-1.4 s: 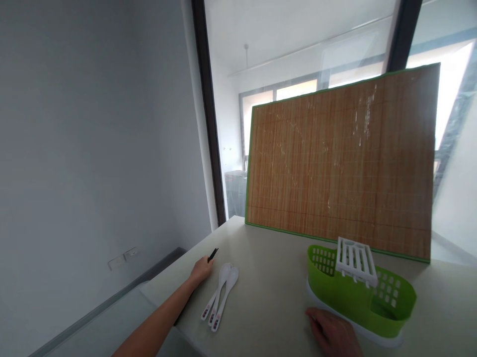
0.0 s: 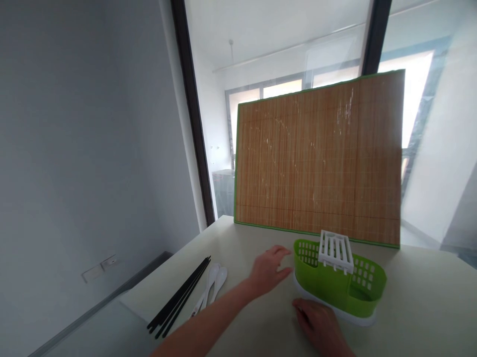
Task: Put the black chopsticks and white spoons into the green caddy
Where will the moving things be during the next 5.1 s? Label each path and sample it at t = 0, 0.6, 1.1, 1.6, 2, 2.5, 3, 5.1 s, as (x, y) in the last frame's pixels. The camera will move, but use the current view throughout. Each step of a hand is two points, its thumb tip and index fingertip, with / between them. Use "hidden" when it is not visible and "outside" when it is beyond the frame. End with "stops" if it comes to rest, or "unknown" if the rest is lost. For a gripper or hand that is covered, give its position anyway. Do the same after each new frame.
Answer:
green utensil caddy: (337, 279) (319, 267) (232, 229) (219, 226) stops
bunch of white spoons: (211, 287) (211, 287) (211, 287) (211, 287) (211, 287) (205, 283) (204, 286) (345, 335)
left hand: (290, 271)/(291, 253) (303, 263)/(294, 255) (220, 228)/(218, 226) (205, 230)/(203, 227) (201, 228)/(202, 220) (215, 306)/(213, 284) (209, 310)/(211, 289) unknown
right hand: (302, 311)/(294, 309) (302, 310)/(294, 308) (301, 307)/(293, 306) (301, 306)/(294, 305) (300, 307)/(294, 306) (300, 311)/(294, 310) (302, 312)/(296, 309) (318, 302)/(315, 286)

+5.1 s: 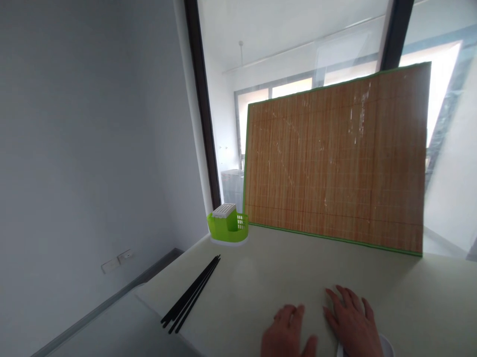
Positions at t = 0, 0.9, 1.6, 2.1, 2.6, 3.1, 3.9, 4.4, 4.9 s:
bunch of white spoons: (365, 347) (366, 337) stops
black chopsticks: (192, 294) (194, 287) (217, 292) (312, 323) (308, 325) (307, 323) (312, 327) (322, 329) (322, 329)
right hand: (331, 308)/(328, 291) (326, 306)/(320, 296) (323, 306)/(317, 296) (311, 315)/(304, 307) (309, 317)/(303, 318) (311, 319)/(302, 314) (309, 325)/(305, 324) (306, 325)/(302, 326) (304, 329)/(301, 329)

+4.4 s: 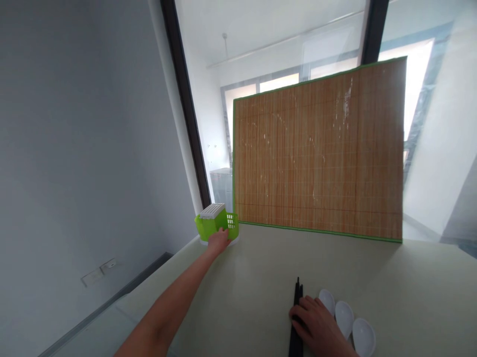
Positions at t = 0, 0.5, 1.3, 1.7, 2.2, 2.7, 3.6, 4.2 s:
black chopsticks: (297, 319) (297, 319) (297, 319) (297, 319) (303, 316) (301, 320) (310, 335) (316, 333)
pair of black chopsticks: hidden hidden hidden hidden hidden hidden (279, 328) (276, 306)
right hand: (296, 320)/(292, 321) (294, 323)/(291, 325) (298, 326)/(290, 316) (298, 326)/(291, 319) (296, 324)/(290, 321) (302, 319)/(297, 320) (300, 319)/(304, 328) (294, 319)/(291, 307)

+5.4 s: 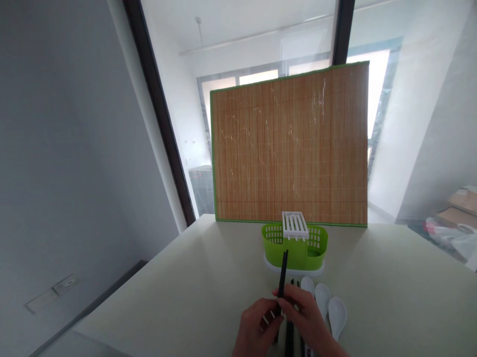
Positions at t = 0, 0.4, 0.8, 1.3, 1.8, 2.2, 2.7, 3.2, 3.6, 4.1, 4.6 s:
pair of black chopsticks: (281, 293) (277, 300) (257, 235) (278, 220) stops
pair of black chopsticks: hidden hidden hidden hidden hidden hidden hidden hidden (280, 317) (274, 314) (258, 292)
left hand: (279, 317)/(283, 312) (278, 314)/(280, 314) (261, 247)/(262, 245) (278, 227)/(275, 225) unknown
right hand: (279, 301)/(274, 301) (276, 308)/(272, 311) (281, 299)/(275, 298) (275, 307)/(272, 307) (276, 307)/(273, 310) (277, 308)/(274, 312) (278, 303)/(276, 308) (282, 291)/(281, 298) (282, 294)/(281, 300) (281, 299)/(279, 304) (279, 300)/(278, 305)

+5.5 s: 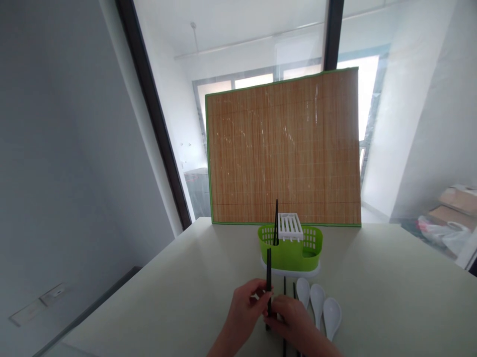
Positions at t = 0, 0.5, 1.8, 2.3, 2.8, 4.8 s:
pair of black chopsticks: (268, 289) (267, 294) (273, 222) stops
left hand: (270, 294)/(273, 290) (269, 297)/(272, 295) (275, 224)/(273, 221) (277, 222)/(273, 220) (278, 220)/(276, 220) (272, 345)/(271, 337)
right hand: (269, 319)/(269, 321) (268, 318)/(269, 323) (277, 308)/(272, 311) (276, 309)/(272, 311) (276, 309)/(271, 312) (283, 284)/(281, 289)

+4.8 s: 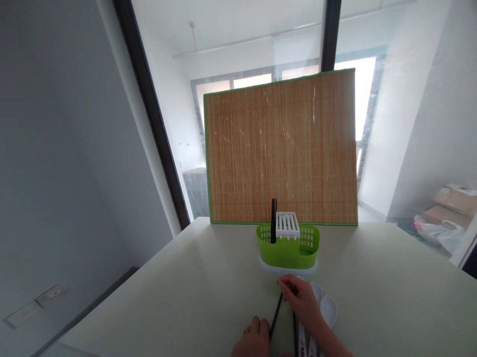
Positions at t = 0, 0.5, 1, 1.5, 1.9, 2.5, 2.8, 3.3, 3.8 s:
black chopsticks: (278, 317) (266, 316) (268, 297) (277, 291) (271, 299) (266, 305) (267, 305) (250, 212) (266, 220)
left hand: (269, 343)/(268, 335) (254, 337)/(255, 329) (257, 327)/(261, 324) (275, 312)/(279, 312) (271, 318)/(274, 315) (258, 306)/(261, 293) (267, 308)/(271, 303) (252, 213)/(251, 211) (266, 217)/(264, 217)
right hand: (280, 282)/(278, 287) (278, 285)/(278, 292) (267, 303)/(265, 304) (275, 297)/(272, 298) (268, 308)/(272, 315) (264, 316)/(271, 323) (264, 317)/(269, 323) (272, 305)/(268, 301) (271, 307)/(266, 303)

